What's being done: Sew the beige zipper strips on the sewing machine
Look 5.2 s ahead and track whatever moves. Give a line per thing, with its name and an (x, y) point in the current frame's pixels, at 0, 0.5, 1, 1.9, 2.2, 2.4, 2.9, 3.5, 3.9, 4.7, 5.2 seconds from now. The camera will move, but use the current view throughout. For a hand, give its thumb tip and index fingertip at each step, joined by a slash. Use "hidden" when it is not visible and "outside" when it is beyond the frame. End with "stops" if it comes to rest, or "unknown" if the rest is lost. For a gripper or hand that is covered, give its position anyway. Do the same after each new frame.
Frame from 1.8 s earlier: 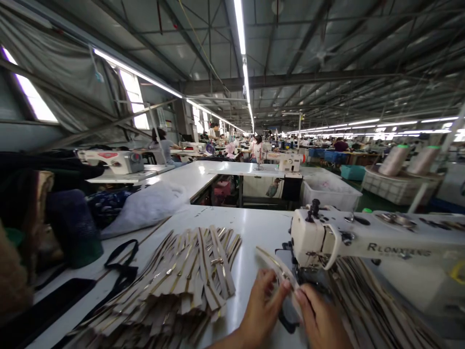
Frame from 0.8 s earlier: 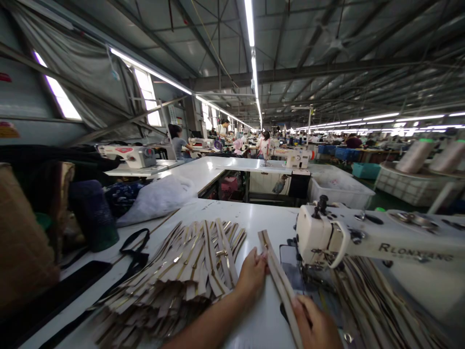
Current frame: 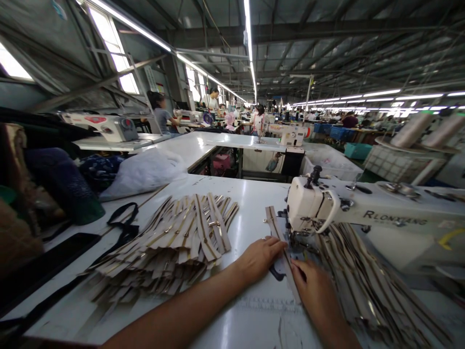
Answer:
beige zipper strip: (283, 252) (284, 252) (287, 243) (288, 242) (287, 241) (288, 241) (288, 241) (288, 240) (289, 241) stops
left hand: (283, 254)/(291, 250) (285, 250)/(291, 248) (288, 239)/(291, 242) (290, 236)/(292, 240) (289, 236)/(292, 239) (289, 236)/(291, 240) (289, 235)/(292, 239) (288, 235)/(291, 239) (288, 241)/(286, 241) (292, 262)/(300, 260) (293, 262)/(298, 256)
right hand: (297, 265)/(289, 262) (300, 271)/(289, 263) (300, 263)/(290, 254) (300, 257)/(293, 249) (299, 257)/(292, 249) (300, 259)/(293, 251) (300, 259)/(293, 252) (299, 258)/(292, 253) (300, 257)/(293, 254) (303, 272)/(298, 275) (304, 268)/(296, 264)

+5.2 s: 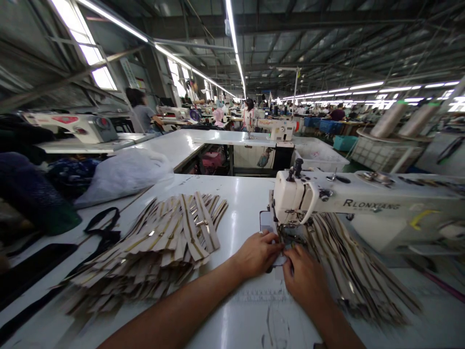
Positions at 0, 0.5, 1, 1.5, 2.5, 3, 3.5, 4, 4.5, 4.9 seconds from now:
beige zipper strip: (279, 236) (277, 231) (276, 228) (274, 223) (300, 278) (285, 280) (288, 292) (288, 294) stops
left hand: (280, 254)/(286, 248) (279, 252)/(282, 240) (277, 252)/(282, 234) (276, 256)/(279, 238) (286, 280)/(293, 280) (282, 246)/(273, 259) (279, 247)/(281, 249) (275, 252)/(280, 246) (276, 251)/(283, 243) (278, 249)/(282, 246)
right hand: (291, 259)/(284, 256) (289, 254)/(282, 240) (289, 258)/(281, 250) (287, 260)/(279, 256) (308, 256)/(304, 249) (284, 259)/(278, 256) (286, 250)/(279, 245) stops

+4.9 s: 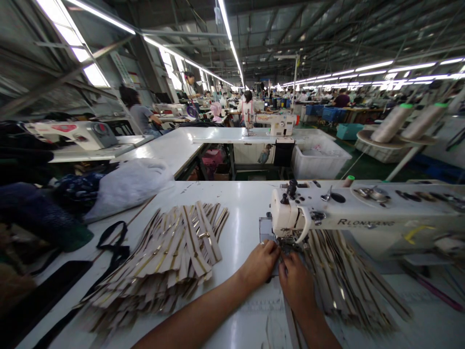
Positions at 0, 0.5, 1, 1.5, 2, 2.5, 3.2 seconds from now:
beige zipper strip: (287, 305) (288, 305) (288, 306) (289, 308) (290, 309) (292, 310) (285, 291)
right hand: (284, 262)/(280, 256) (285, 261)/(281, 256) (285, 259)/(281, 253) (285, 259)/(281, 253) (289, 268)/(285, 260) (291, 277)/(283, 270) (286, 256)/(280, 253)

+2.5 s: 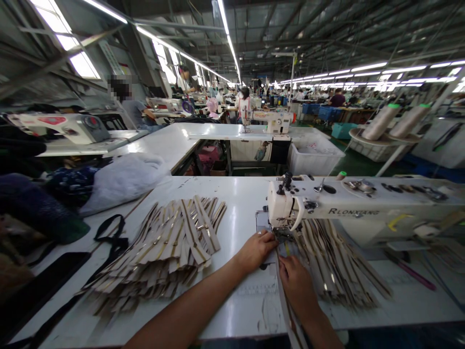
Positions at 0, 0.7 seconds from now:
beige zipper strip: (286, 293) (279, 276)
right hand: (285, 264)/(278, 258) (280, 245)/(275, 243)

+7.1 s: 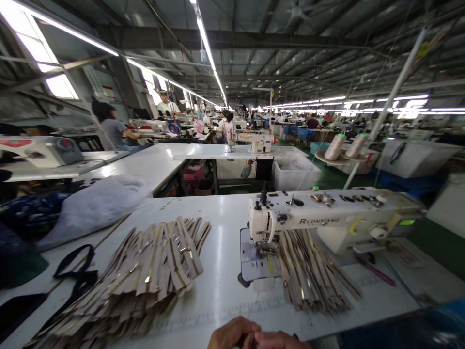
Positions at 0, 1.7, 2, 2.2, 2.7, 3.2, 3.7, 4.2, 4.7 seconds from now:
beige zipper strip: hidden hidden hidden (240, 287) (240, 298) (253, 258) (254, 260) (255, 260) (256, 256)

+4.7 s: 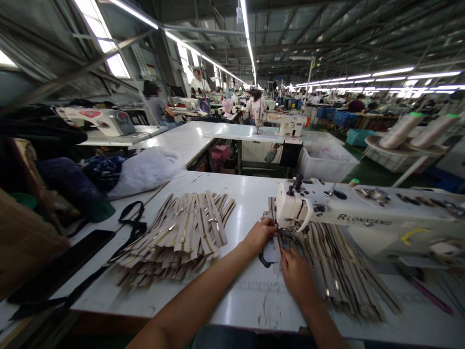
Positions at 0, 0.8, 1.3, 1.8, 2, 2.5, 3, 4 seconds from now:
beige zipper strip: (277, 238) (278, 238) (278, 238) (280, 238) (281, 237) (281, 238) (281, 238) (278, 229)
left hand: (277, 233)/(279, 236) (279, 230)/(279, 234) (278, 238)/(278, 235) (279, 247)/(282, 238) (281, 253)/(287, 248) (280, 254)/(285, 252) (280, 251)/(285, 247) (277, 250)/(281, 232)
right hand: (287, 255)/(279, 248) (285, 252)/(281, 242) (285, 254)/(281, 246) (285, 252)/(280, 246) (287, 256)/(282, 254) (288, 263)/(283, 263) (285, 255)/(282, 253) (284, 256)/(277, 250)

